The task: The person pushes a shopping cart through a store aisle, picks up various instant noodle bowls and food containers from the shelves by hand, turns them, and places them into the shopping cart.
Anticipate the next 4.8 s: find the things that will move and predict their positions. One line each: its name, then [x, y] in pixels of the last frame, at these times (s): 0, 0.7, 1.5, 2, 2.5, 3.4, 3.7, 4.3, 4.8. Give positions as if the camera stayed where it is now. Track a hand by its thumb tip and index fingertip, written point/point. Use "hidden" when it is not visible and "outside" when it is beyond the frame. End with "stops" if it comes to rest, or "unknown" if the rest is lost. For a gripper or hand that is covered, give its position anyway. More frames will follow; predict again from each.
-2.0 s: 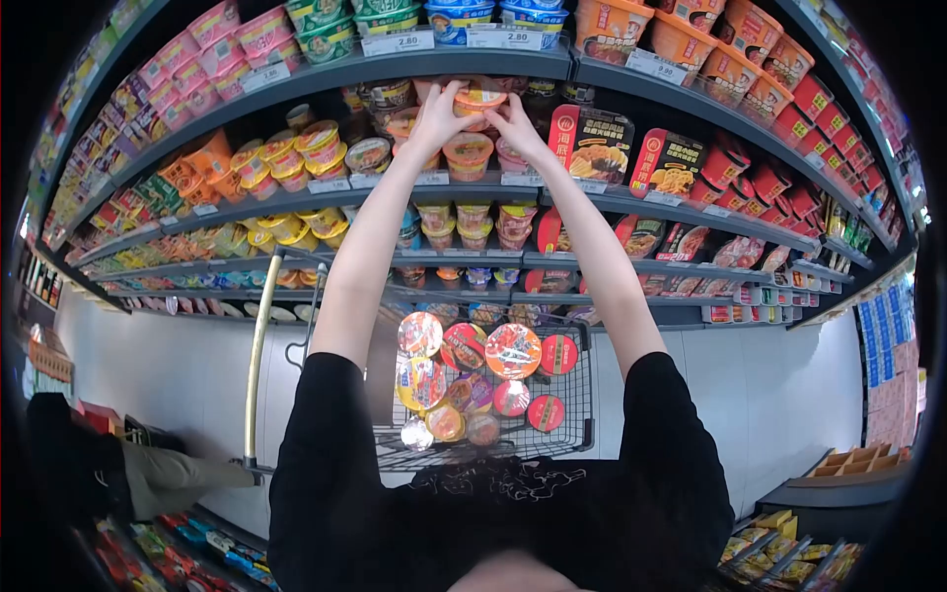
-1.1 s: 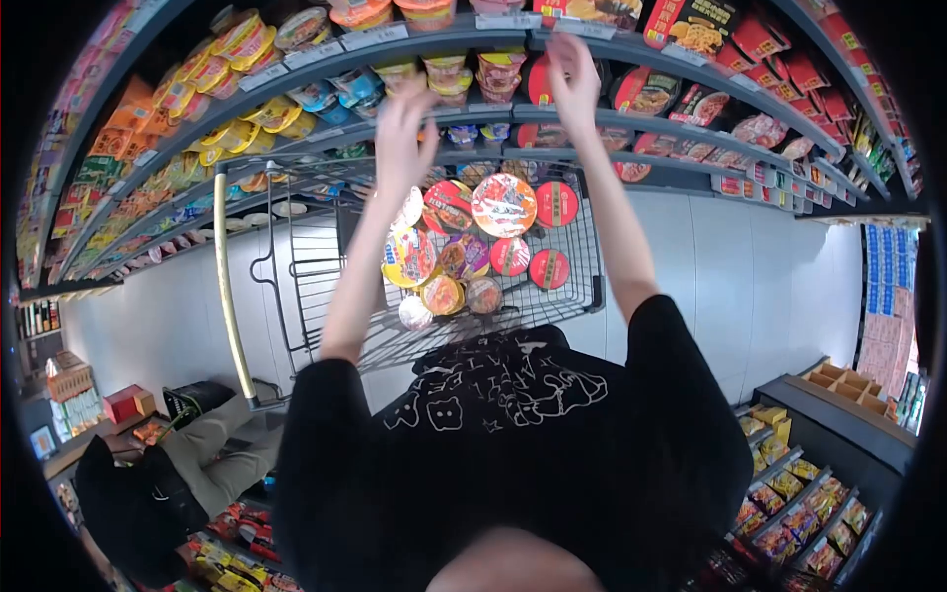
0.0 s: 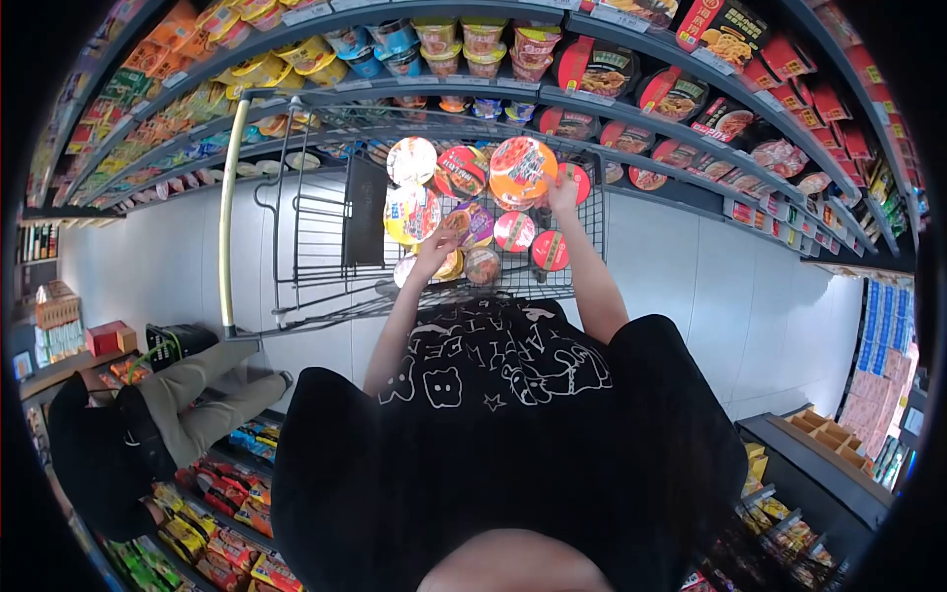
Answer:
small yellow-rimmed noodle bowl: [447, 265] [447, 265] [456, 263] [461, 218] outside hidden hidden hidden hidden
left hand: [455, 244]/[455, 233] [428, 275]/[424, 282] [439, 272]/[442, 276] [419, 218]/[426, 222] [401, 214]/[413, 212] [386, 247]/[385, 246] [415, 258]/[415, 262] [449, 259]/[443, 253] [448, 271]/[441, 256]
right hand: [542, 176]/[544, 174] [521, 252]/[520, 255] [476, 285]/[488, 249] [444, 244]/[476, 200] [348, 17]/outside [342, 58]/[361, 33] [466, 253]/[468, 246] [445, 264]/[459, 262] [447, 263]/[467, 258]

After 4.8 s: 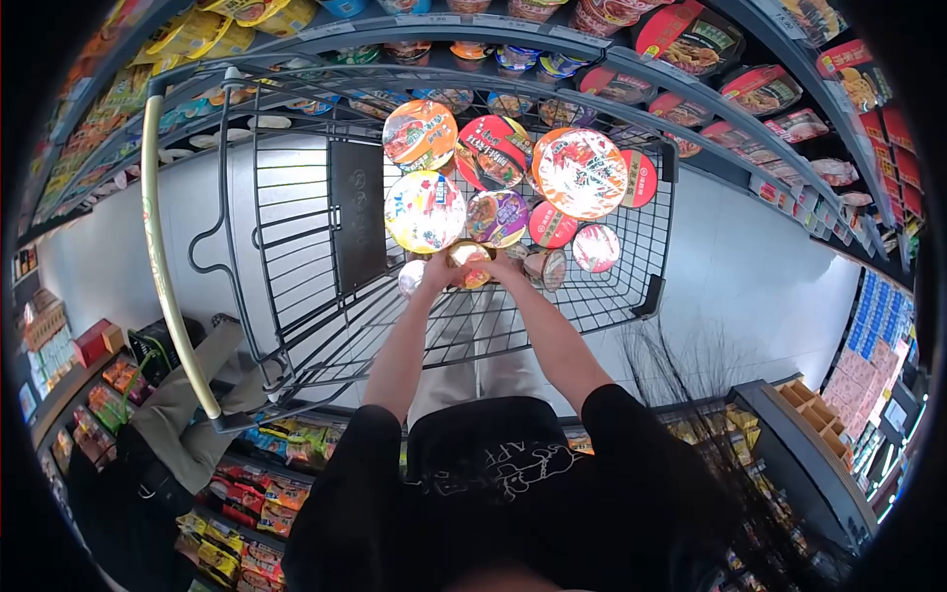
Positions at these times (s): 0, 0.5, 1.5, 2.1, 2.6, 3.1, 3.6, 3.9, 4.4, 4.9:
small yellow-rimmed noodle bowl: [469, 263] [509, 280] [422, 278] [102, 195] hidden hidden hidden hidden hidden hidden
left hand: [467, 271]/[456, 247] [475, 325]/[465, 271] unknown
right hand: [466, 263]/[487, 247] [512, 280]/[506, 260] [468, 292]/[456, 254] [149, 138]/[189, 102] unknown

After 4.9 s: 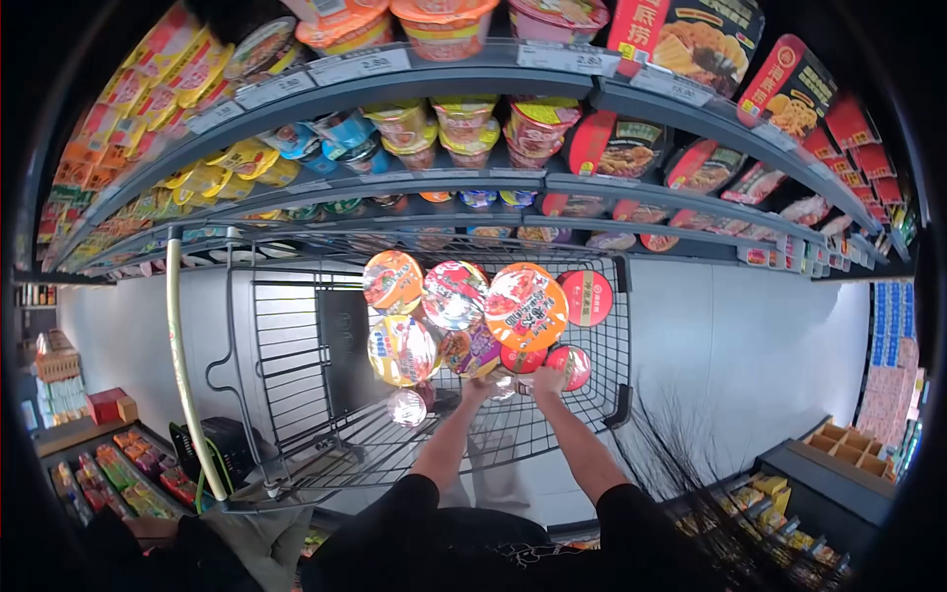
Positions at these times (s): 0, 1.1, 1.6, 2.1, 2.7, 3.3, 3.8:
small brown noodle bowl: [525, 383] [403, 334] [341, 358] [233, 53] [243, 37] stops
small brown noodle bowl: [497, 385] [357, 407] [328, 440] [321, 402] [293, 377] [227, 159] outside
left hand: [499, 385]/[486, 378] [346, 414]/[363, 394] [358, 476]/[317, 410] [324, 432]/[310, 392] [299, 414]/[281, 375] [344, 430]/[296, 362] [328, 417]/[317, 382]
right hand: [537, 378]/[538, 379] [370, 467]/[362, 456] [309, 458]/[313, 436] [177, 125]/[216, 43] [195, 265]/[181, 190] [184, 244]/[169, 141] [182, 18]/outside

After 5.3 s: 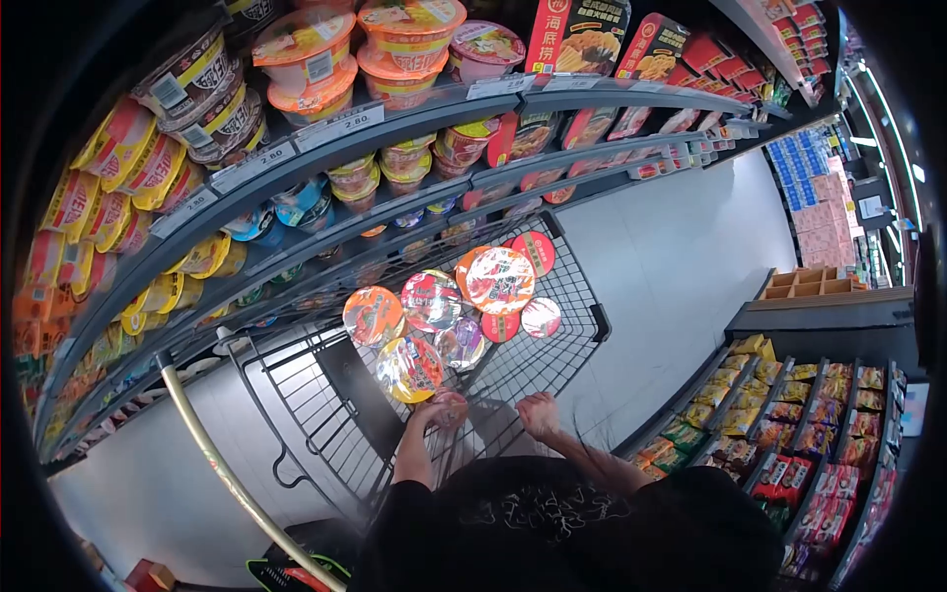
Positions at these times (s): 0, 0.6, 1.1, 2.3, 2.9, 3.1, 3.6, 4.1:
small red noodle bowl with yellow stripe: [448, 410] [459, 398] [487, 392] [527, 352] [521, 364] [520, 364] [577, 91] [510, 25]
small red noodle bowl with yellow stripe: hidden hidden [479, 405] [529, 439] [518, 448] [521, 452] [497, 450] [481, 461]
left hand: [439, 411]/[432, 401] [452, 407]/[450, 395] [480, 424]/[472, 385] [543, 454]/[471, 419] [547, 441]/[471, 442] [555, 445]/[472, 445] [535, 449]/[450, 437] [518, 456]/[438, 451]
right hand: [520, 408]/[521, 409] [481, 400]/[489, 385] [490, 395]/[477, 377] [578, 355]/[548, 310] [581, 373]/[542, 324] [578, 383]/[542, 329] [564, 115]/[605, 77] [503, 53]/[550, 10]

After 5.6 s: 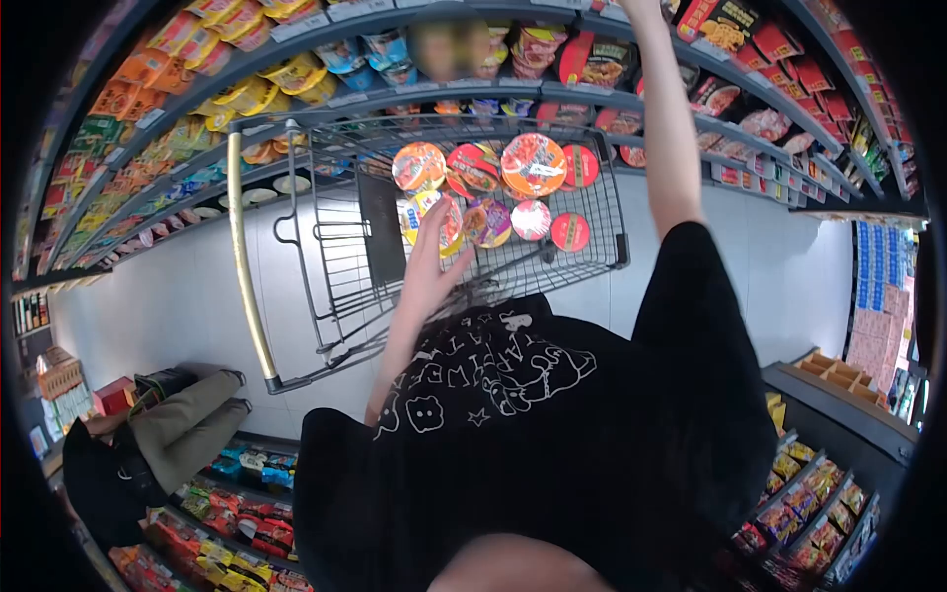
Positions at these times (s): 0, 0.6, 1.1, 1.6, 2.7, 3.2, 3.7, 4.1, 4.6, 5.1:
wire shopping cart with yellow handle: [429, 229] [429, 229] [429, 229] [429, 229] [429, 229] [429, 229] [429, 229] [429, 229] [462, 227] [494, 226]
red rice tub with purple label: [570, 232] [570, 232] [576, 218] [597, 233] [586, 228] [603, 234] [618, 267] [660, 256] [768, 278] [826, 212]
left hand: [471, 252]/[447, 204] [450, 299]/[443, 278] [460, 304]/[453, 285] [553, 281]/[537, 215] [562, 263]/[514, 206] [588, 272]/[546, 211] [572, 292]/[581, 264] [640, 246]/[630, 227] [617, 223]/[609, 229] [616, 251]/[605, 254]
right hand: outside [566, 262]/[571, 244] [576, 236]/[584, 237] [612, 231]/[595, 226] [598, 203]/[581, 176] [592, 235]/[615, 197] [624, 261]/[640, 259] [674, 253]/[686, 246] [766, 275]/[762, 272] [825, 217]/[826, 220]

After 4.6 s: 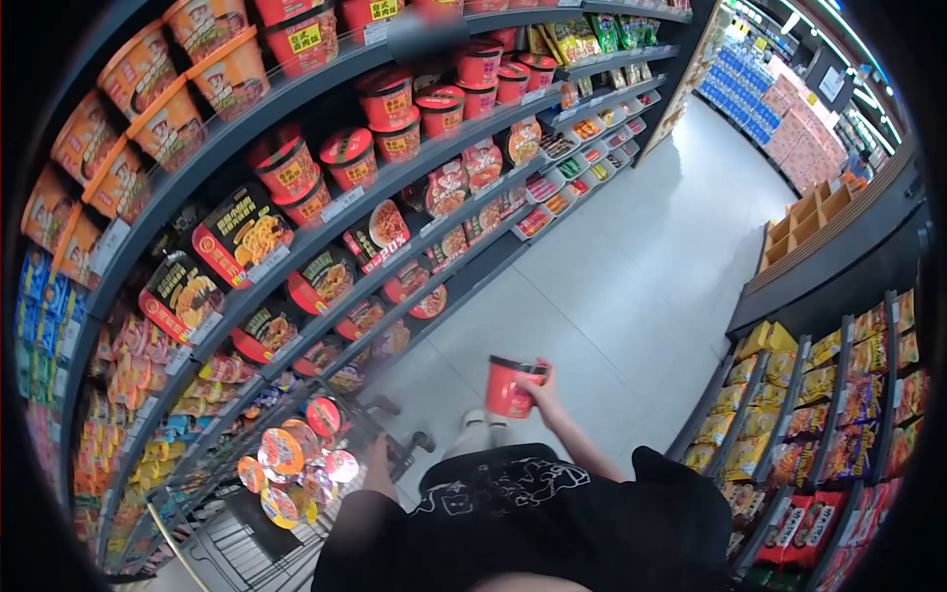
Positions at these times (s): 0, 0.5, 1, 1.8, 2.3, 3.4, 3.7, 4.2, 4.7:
wire shopping cart with yellow handle: [281, 511] [294, 501] [349, 478] [440, 419] [464, 411] stops
red rice tub with purple label: [515, 386] [547, 213] [541, 48] [510, 53] stops
red rice tub with yellow label: [324, 416] [324, 416] [324, 416] [324, 416] [486, 354] [544, 209] [536, 222] [438, 132] [398, 87]
left hand: [385, 431]/[385, 438] [405, 450]/[403, 455] [448, 424]/[436, 432] [527, 357]/[530, 369] [503, 338]/[486, 352] [614, 178]/[560, 131] [595, 183]/[561, 139] [558, 190]/[521, 167] [527, 316]/[503, 315]
right hand: [517, 381]/[533, 362] [553, 215]/[575, 202] [536, 54]/[555, 33] [523, 58]/[542, 38] [558, 197]/[555, 174] [570, 155]/[560, 162] [586, 148]/[557, 149] [511, 111]/[507, 78] [443, 82]/[452, 46]

